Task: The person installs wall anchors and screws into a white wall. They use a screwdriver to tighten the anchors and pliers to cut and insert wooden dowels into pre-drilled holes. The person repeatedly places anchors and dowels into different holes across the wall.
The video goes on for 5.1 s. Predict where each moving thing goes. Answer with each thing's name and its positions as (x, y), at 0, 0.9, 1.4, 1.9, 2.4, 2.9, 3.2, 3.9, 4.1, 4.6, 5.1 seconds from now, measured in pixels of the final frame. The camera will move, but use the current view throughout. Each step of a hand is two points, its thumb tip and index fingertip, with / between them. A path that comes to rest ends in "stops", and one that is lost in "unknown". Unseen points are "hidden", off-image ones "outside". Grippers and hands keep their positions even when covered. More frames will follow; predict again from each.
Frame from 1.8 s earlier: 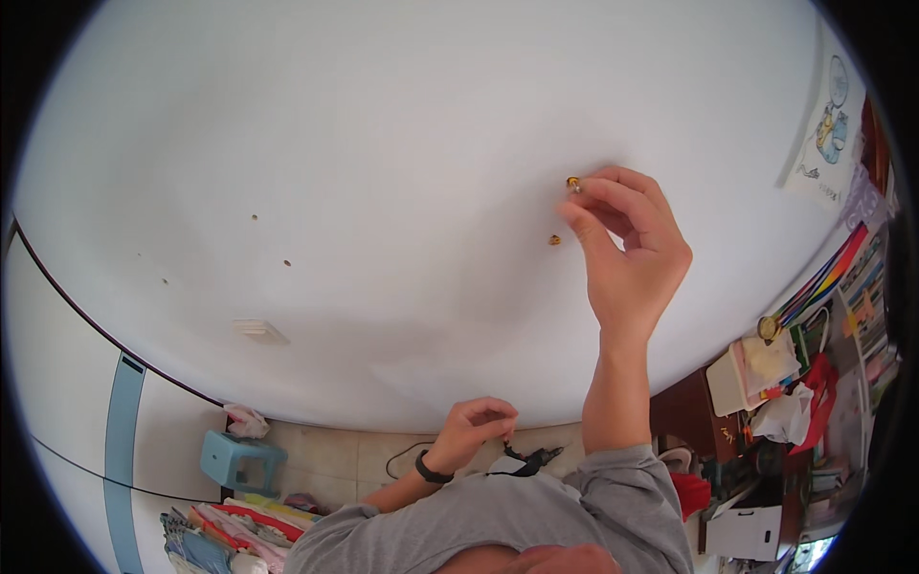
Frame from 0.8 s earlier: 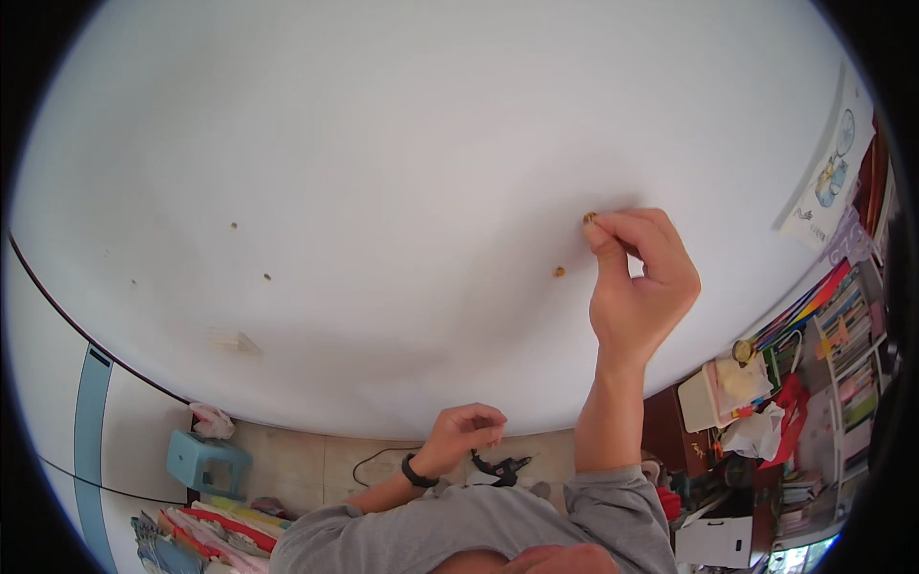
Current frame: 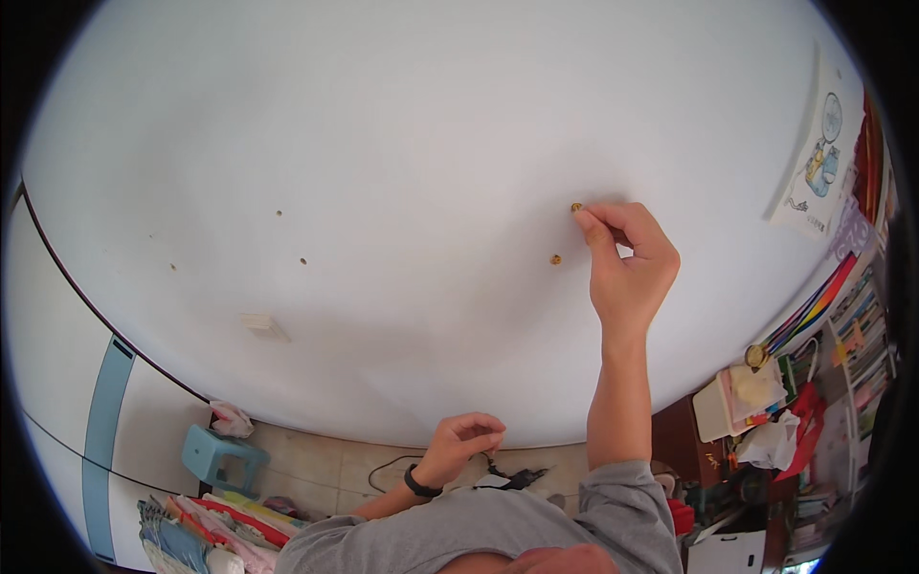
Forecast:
thin wooden sliver: hidden hidden hidden hidden hidden (652, 404) (643, 339) (589, 208) (592, 210) stops
left hand: (496, 438)/(500, 431) (519, 439)/(524, 432) (603, 447)/(606, 443) (646, 453)/(645, 450) (655, 455)/(654, 452) (625, 452)/(625, 447) (549, 460)/(553, 452) (507, 415)/(507, 405) (543, 324)/(545, 310) (567, 224)/(574, 214) (571, 230)/(574, 217)
right hand: (592, 215)/(590, 215) (577, 372)/(580, 369) (665, 494)/(666, 491) (707, 473)/(708, 471) (702, 472)/(702, 476) (659, 403)/(658, 401) (655, 330)/(658, 329) (604, 220)/(605, 216) stops

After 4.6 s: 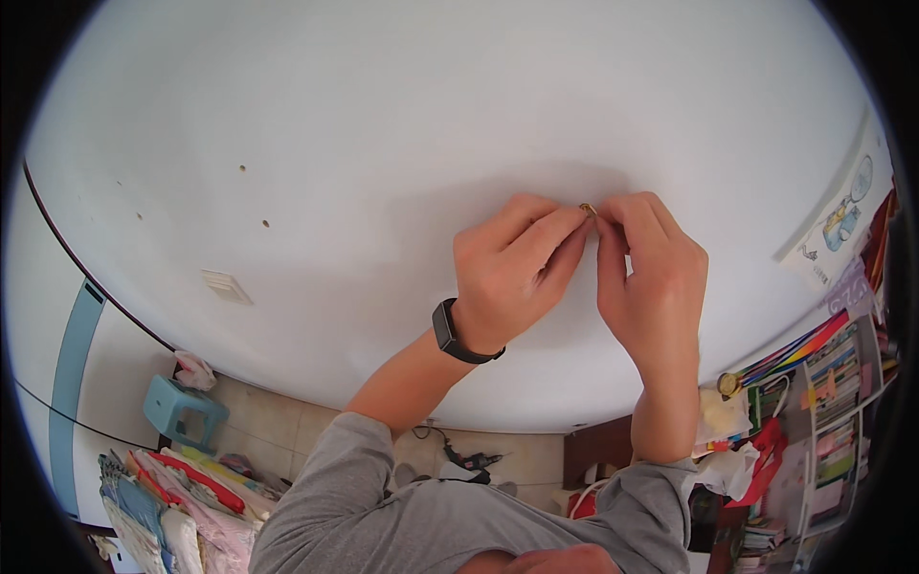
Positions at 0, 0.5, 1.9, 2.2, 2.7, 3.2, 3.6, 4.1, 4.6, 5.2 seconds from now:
black and orange screwdriver: hidden hidden hidden hidden hidden hidden (655, 493) (685, 366) (649, 308) (655, 300)
thin wooden sliver: (595, 215) (597, 221) (614, 329) hidden hidden hidden hidden hidden hidden hidden
left hand: (567, 222)/(579, 214) (571, 229)/(579, 217) (564, 219)/(569, 211) (463, 168)/(450, 155) (419, 124)/(393, 118) (360, 110)/(352, 102) (417, 190)/(402, 155) (518, 287)/(526, 279) (519, 312)/(531, 316) (521, 318)/(534, 321)
right hand: (609, 222)/(611, 220) (609, 230)/(613, 227) (631, 324)/(629, 319) (552, 459)/(552, 455) (663, 506)/(663, 504) (660, 495)/(668, 487) (656, 500)/(662, 485) (686, 376)/(681, 379) (638, 307)/(639, 319) (657, 316)/(657, 328)

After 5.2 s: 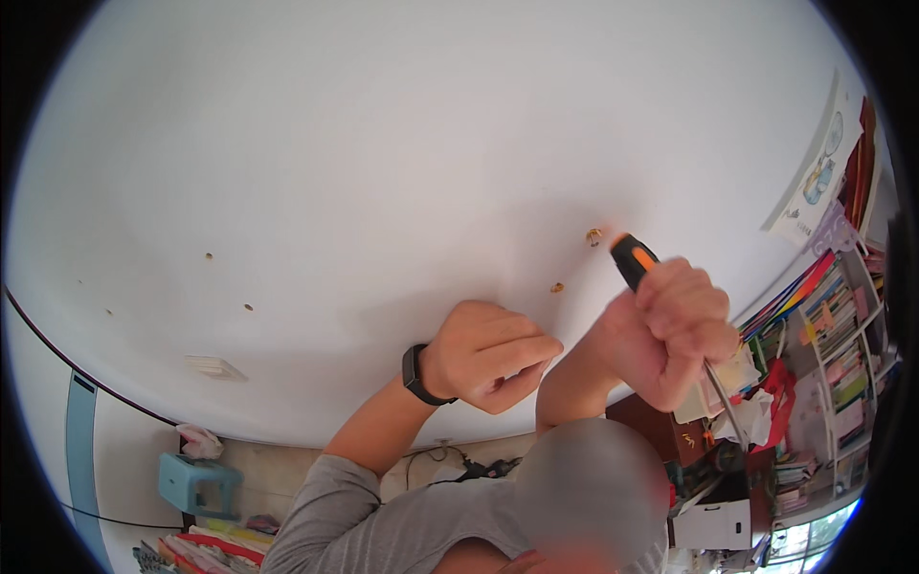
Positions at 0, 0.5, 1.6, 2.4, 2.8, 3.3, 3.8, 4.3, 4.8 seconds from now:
black and orange screwdriver: (672, 313) (666, 300) (717, 386) (708, 380) (674, 339) (650, 315) (679, 370) (660, 325) (676, 364)
left hand: (534, 347)/(551, 349) (533, 340)/(550, 344) (557, 230)/(554, 243) (469, 452)/(465, 464) (406, 491)/(410, 503) (399, 475)/(402, 486) (391, 477)/(393, 487) (395, 473)/(397, 484) (404, 475)/(407, 485)
right hand: (676, 327)/(679, 340) (671, 308)/(672, 323) (712, 384)/(714, 399) (707, 366)/(702, 382) (663, 318)/(666, 326) (653, 305)/(655, 309) (677, 361)/(682, 367) (654, 315)/(658, 322) (669, 338)/(670, 349)

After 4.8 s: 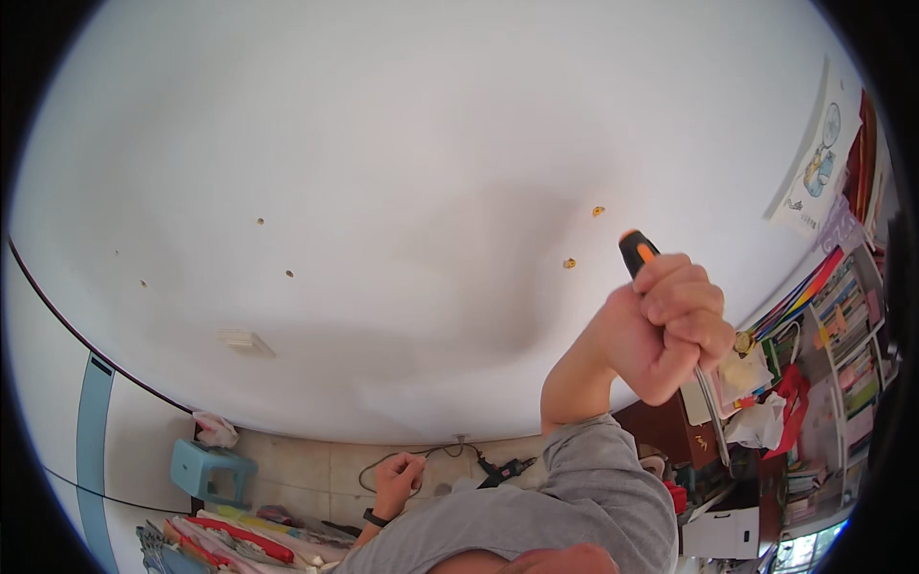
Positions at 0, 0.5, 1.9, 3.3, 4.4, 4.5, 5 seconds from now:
black and orange screwdriver: (675, 324) (696, 371) (681, 479) (587, 552) (621, 540) (639, 522) (710, 448)
thin white wooden strip: hidden hidden hidden hidden (615, 539) (633, 518) (650, 462)
left hand: (421, 459)/(422, 469) (435, 462)/(437, 471) (660, 458)/(658, 457) (684, 430)/(684, 429) (622, 508)/(613, 515) (634, 514)/(626, 523) (648, 466)/(647, 472)
right hand: (667, 300)/(667, 310) (676, 347)/(676, 354) (660, 484)/(664, 483) (578, 548)/(578, 550) (610, 541)/(615, 537) (627, 523)/(632, 518) (694, 460)/(699, 449)

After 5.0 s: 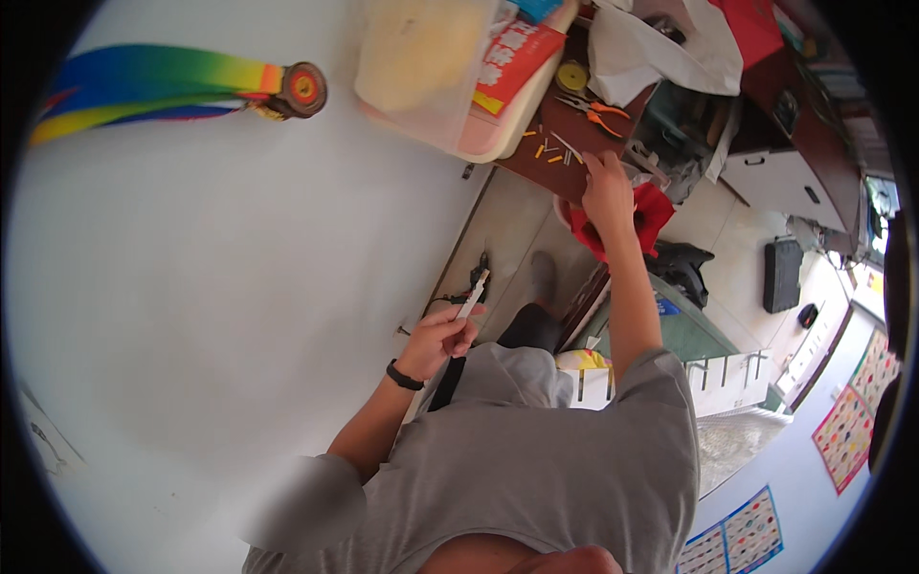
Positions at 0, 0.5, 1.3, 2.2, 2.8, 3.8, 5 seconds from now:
black and orange screwdriver: (584, 162) (577, 138) (584, 144) (584, 144) (584, 144) hidden hidden
orange-handled pliers: (596, 112) (596, 112) (602, 108) (402, 387) (335, 425) (345, 444) (330, 486)
thin white wooden strip: (471, 300) (457, 302) (441, 326) (352, 395) (322, 437) (336, 451) (331, 488)
left hand: (462, 320)/(482, 311) (440, 325)/(467, 319) (422, 349)/(450, 339) (347, 412)/(343, 390) (327, 448)/(315, 428) (335, 455)/(343, 451) (329, 489)/(336, 488)
right hand: (591, 177)/(586, 155) (590, 132)/(586, 118) (613, 117)/(612, 96) (423, 387)/(419, 373) (366, 411)/(352, 397) (364, 430)/(355, 420) (343, 476)/(335, 468)

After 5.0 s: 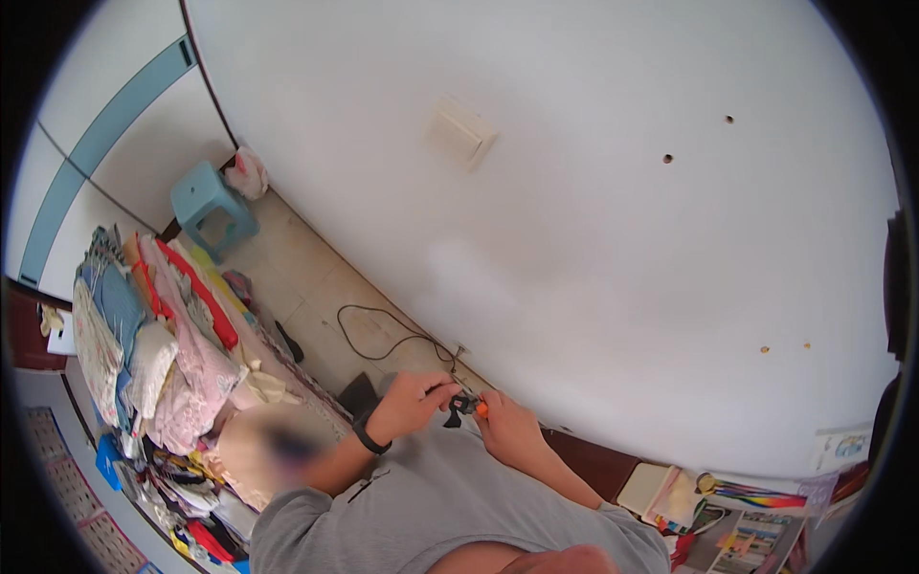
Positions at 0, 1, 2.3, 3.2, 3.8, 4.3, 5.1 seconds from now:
orange-handled pliers: (477, 406) (461, 373) (418, 373) (403, 339) (397, 326) (402, 322) (409, 327)
thin white wooden strip: (448, 385) (415, 360) (386, 261) (382, 291) (374, 274) (379, 280) (383, 265)
left hand: (455, 388)/(450, 396) (434, 361)/(431, 366) (408, 294)/(409, 299) (413, 302)/(416, 296) (407, 286)/(409, 280) (411, 288)/(413, 280) (412, 282)/(418, 283)
right hand: (477, 417)/(484, 401) (466, 383)/(467, 365) (410, 393)/(419, 367) (379, 359)/(384, 336) (372, 346)/(376, 317) (381, 339)/(381, 321) (385, 342)/(388, 325)

